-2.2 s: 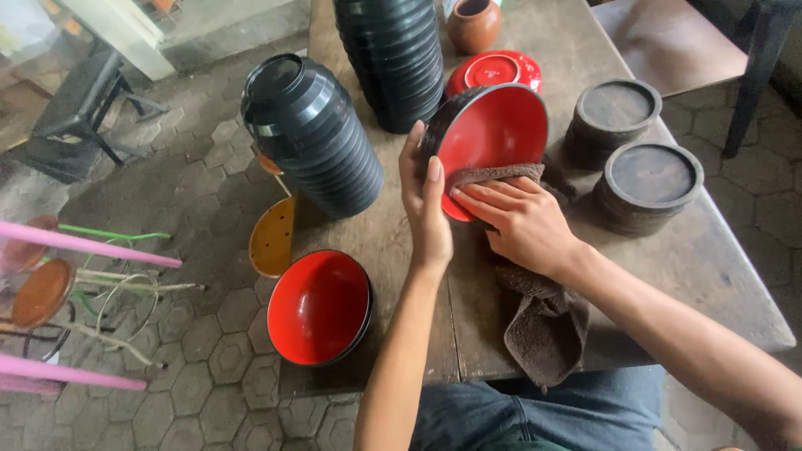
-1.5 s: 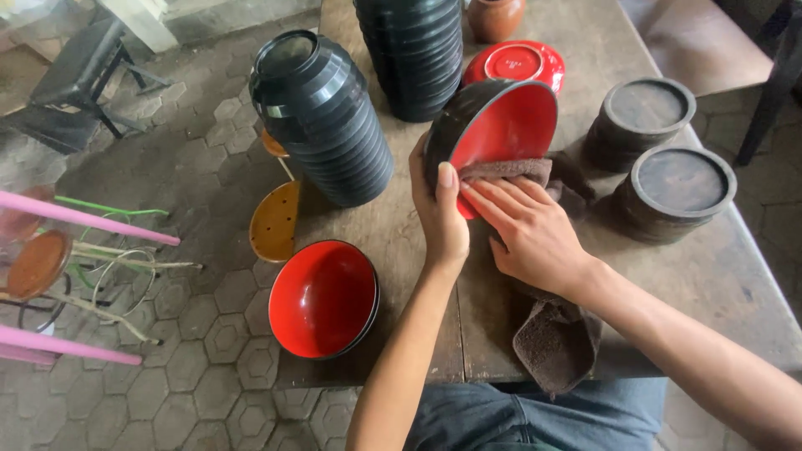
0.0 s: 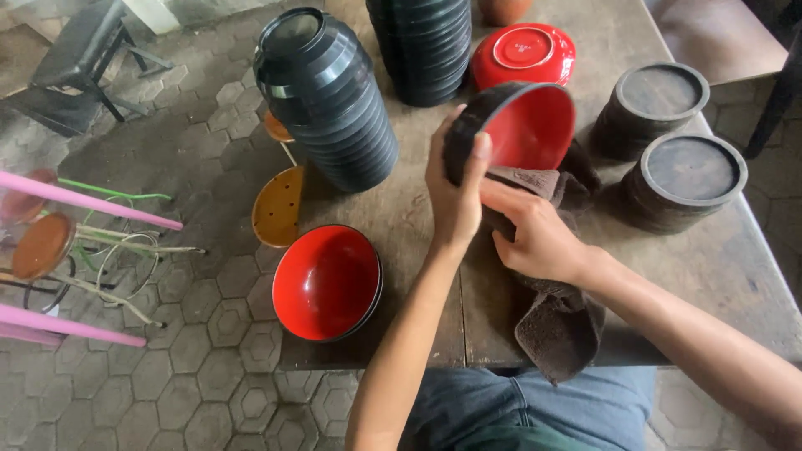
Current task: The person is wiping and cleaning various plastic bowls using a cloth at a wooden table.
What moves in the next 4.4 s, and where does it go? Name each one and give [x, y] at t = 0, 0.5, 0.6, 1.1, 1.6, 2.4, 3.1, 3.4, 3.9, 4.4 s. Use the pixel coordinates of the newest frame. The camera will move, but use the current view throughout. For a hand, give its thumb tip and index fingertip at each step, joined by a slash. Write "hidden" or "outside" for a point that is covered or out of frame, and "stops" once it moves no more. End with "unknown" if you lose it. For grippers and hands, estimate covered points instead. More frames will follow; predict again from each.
black bowl with red interior: [511, 135] [501, 137] [507, 135] [513, 131] [501, 130] [501, 137] [497, 148] [509, 135] [551, 150] [522, 143]
left hand: [485, 138]/[461, 109] [468, 122]/[461, 113] [472, 116]/[462, 110] [452, 140]/[460, 113] [458, 132]/[449, 110] [470, 128]/[452, 105] [453, 118]/[445, 106] [454, 136]/[446, 108] [485, 141]/[483, 108] [446, 131]/[463, 100]
right hand: [500, 233]/[454, 184] [525, 204]/[490, 181] [520, 219]/[482, 183] [501, 220]/[472, 185] [517, 211]/[480, 166] [515, 215]/[478, 185] [507, 225]/[472, 189] [499, 229]/[465, 171] [507, 225]/[500, 135] [483, 216]/[482, 171]

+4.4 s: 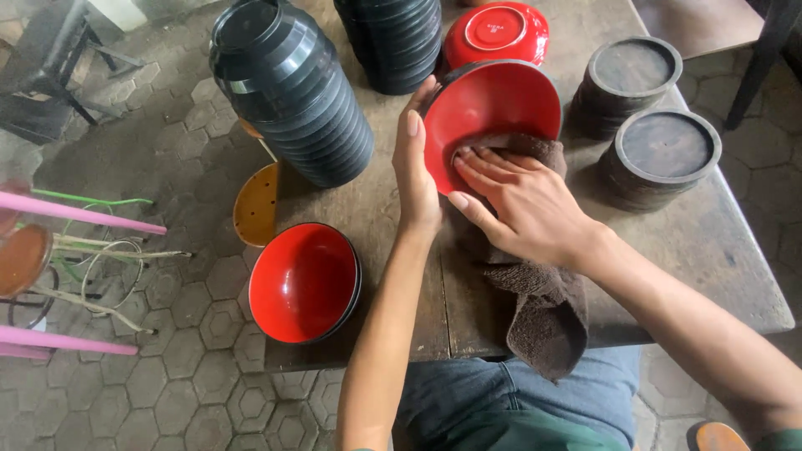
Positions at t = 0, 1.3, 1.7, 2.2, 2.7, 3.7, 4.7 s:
black bowl with red interior: [491, 125] [485, 130] [510, 126] [502, 129] [509, 124] [470, 131] [512, 125]
brown cloth: [533, 266] [528, 258] [530, 259] [525, 266] [528, 267] [527, 260] [518, 246]
left hand: [412, 118]/[428, 83] [443, 118]/[441, 92] [459, 121]/[458, 89] [446, 122]/[445, 90] [441, 129]/[443, 91] [435, 116]/[424, 94] [455, 133]/[452, 103]
right hand: [456, 204]/[454, 157] [481, 169]/[480, 130] [463, 182]/[446, 126] [461, 206]/[436, 144] [458, 188]/[429, 144] [467, 177]/[486, 169] [516, 150]/[541, 103]

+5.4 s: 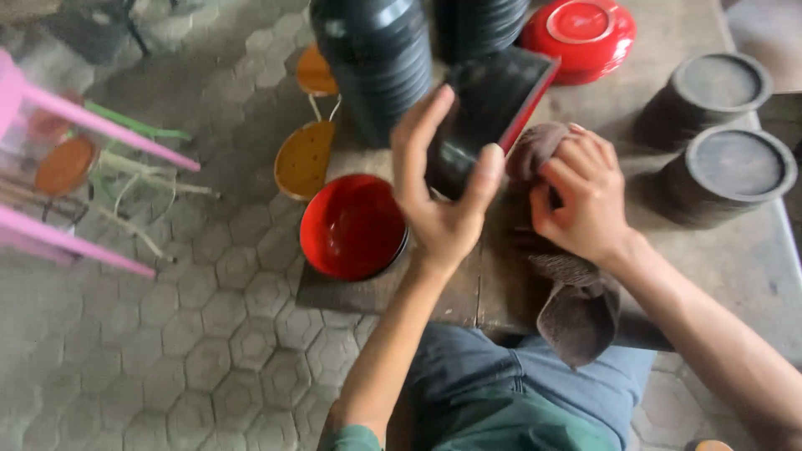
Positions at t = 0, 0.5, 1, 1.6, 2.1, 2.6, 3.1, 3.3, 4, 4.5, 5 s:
black bowl with red interior: [489, 120] [344, 193] [351, 223] stops
black bowl with red interior: [366, 13] hidden hidden [372, 2] outside [504, 11] [505, 89] [497, 64] [532, 97] [527, 94] [570, 107]
brown cloth: [561, 253] [583, 238] [583, 238] [583, 238] [583, 238] [583, 238] [583, 238] [551, 252] [545, 274] [556, 254] [572, 229]
left hand: [497, 152]/[443, 91] [225, 194]/[284, 155] [276, 174]/[286, 161] [375, 85]/[303, 0] [376, 71]/[323, 5] [268, 77]/[219, 3] [498, 57]/[479, 58] [515, 46]/[498, 44] [547, 70]/[540, 116] [539, 61]/[537, 110] [583, 105]/[551, 154]
right hand: [539, 179]/[541, 178] [402, 191]/[408, 187] [381, 173]/[375, 154] [369, 74]/outside [372, 67]/outside [502, 119]/outside [553, 134]/[612, 46] [543, 160]/[542, 154] [551, 168]/[552, 157] [592, 129]/[586, 135] [668, 86]/[655, 80]

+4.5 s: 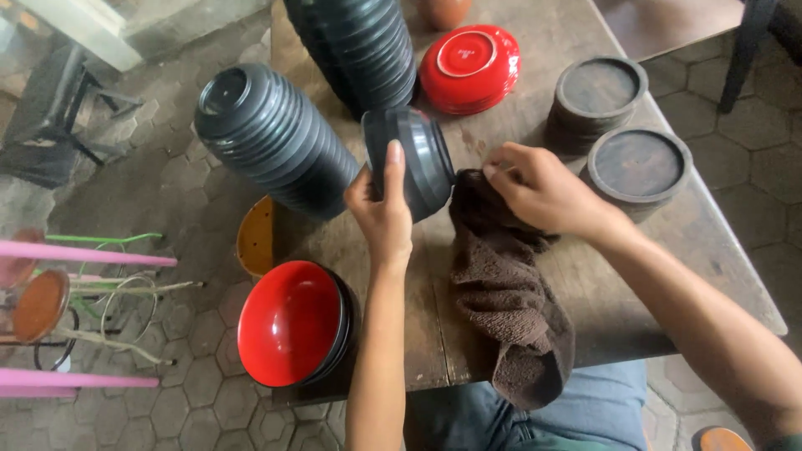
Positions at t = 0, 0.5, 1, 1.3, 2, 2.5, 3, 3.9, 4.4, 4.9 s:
black bowl with red interior: [409, 163] [454, 161] [446, 173] [450, 180] [467, 201] [459, 227] [457, 224] [435, 190] [411, 175] [400, 168]
brown cloth: [508, 278] [507, 258] [502, 282] [506, 282] [514, 283] [519, 307] [517, 305] [514, 273] [520, 283] [516, 271]
left hand: [403, 139]/[420, 178] [460, 163]/[451, 209] [428, 161]/[430, 214] [427, 161]/[426, 217] [447, 188]/[418, 245] [481, 296]/[447, 264] unknown
right hand: [488, 168]/[487, 172] [525, 130]/[514, 124] [455, 207]/[437, 164] [454, 211]/[441, 178] [493, 177]/[479, 125] [468, 207]/[490, 202] [464, 205]/[490, 202] [493, 149]/[474, 132] [517, 185]/[515, 178] [514, 142]/[514, 155]

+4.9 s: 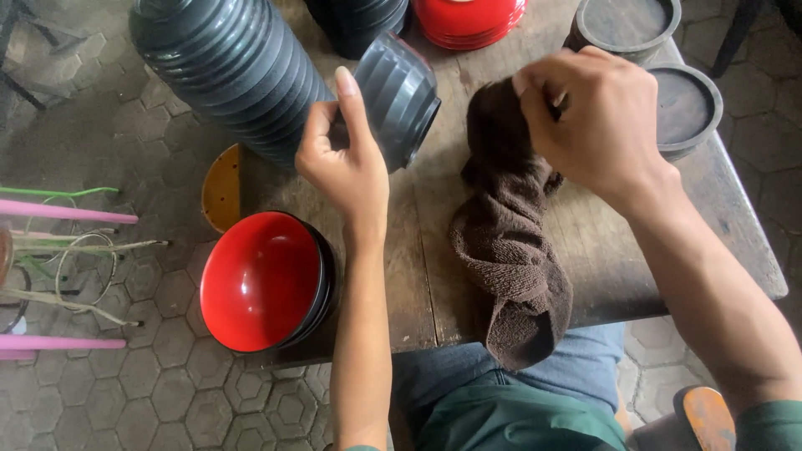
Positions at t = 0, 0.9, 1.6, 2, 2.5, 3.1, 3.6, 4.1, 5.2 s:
black bowl with red interior: [392, 101] [391, 90] [377, 100] [356, 93] [382, 86] [458, 124] [446, 120] [465, 137] [466, 147]
brown cloth: [510, 232] [511, 248] [509, 243] [500, 212] [500, 210] [506, 216] [509, 230] [503, 228] [510, 227]
left hand: [347, 88]/[367, 130] [329, 95]/[361, 126] [328, 97]/[353, 116] [300, 92]/[335, 115] [341, 84]/[365, 121] [429, 111]/[427, 157] [403, 108]/[415, 153] [426, 111]/[431, 160] [444, 111]/[434, 182]
right hand: [527, 78]/[525, 96] [528, 142]/[512, 119] [439, 135]/[497, 137] [478, 77]/[454, 91] [490, 137]/[482, 136] [467, 187]/[473, 175] [473, 184]/[482, 159] [481, 181]/[497, 168] [502, 132]/[504, 64]

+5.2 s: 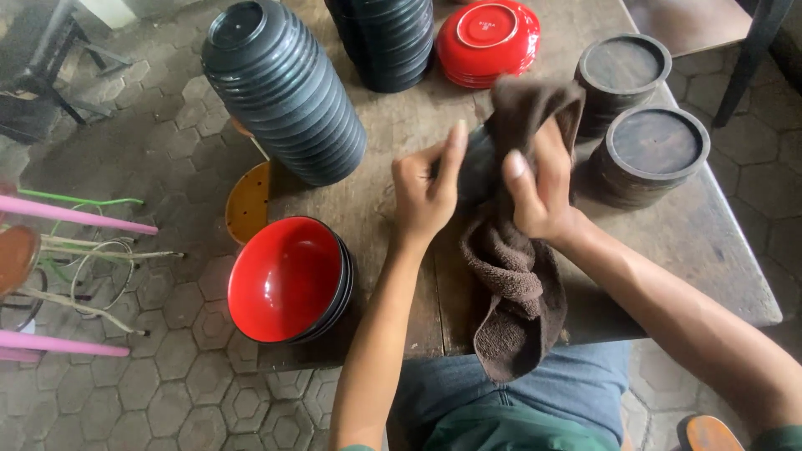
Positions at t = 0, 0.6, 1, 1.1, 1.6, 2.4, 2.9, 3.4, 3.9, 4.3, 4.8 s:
black bowl with red interior: [479, 163] [468, 177] [444, 128] [456, 150] [458, 154] [459, 195] [457, 198] [452, 198] [478, 186] [463, 141] [458, 145]
brown cloth: [516, 236] [511, 249] [508, 239] [507, 240] [508, 234] [520, 258] [519, 256] [515, 254] [512, 256] [505, 240] [505, 234]
left hand: [461, 130]/[449, 192] [455, 138]/[439, 171] [392, 115]/[419, 170] [415, 113]/[428, 175] [412, 119]/[429, 180] [389, 320]/[382, 334] unknown
right hand: [511, 151]/[514, 94] [498, 163]/[502, 145] [492, 166]/[486, 137] [475, 193]/[475, 182] [496, 169]/[487, 141] [513, 159]/[516, 178] [498, 175]/[506, 185] [496, 174]/[502, 185] [522, 140]/[511, 152] [467, 208]/[476, 206] [490, 170]/[487, 167]

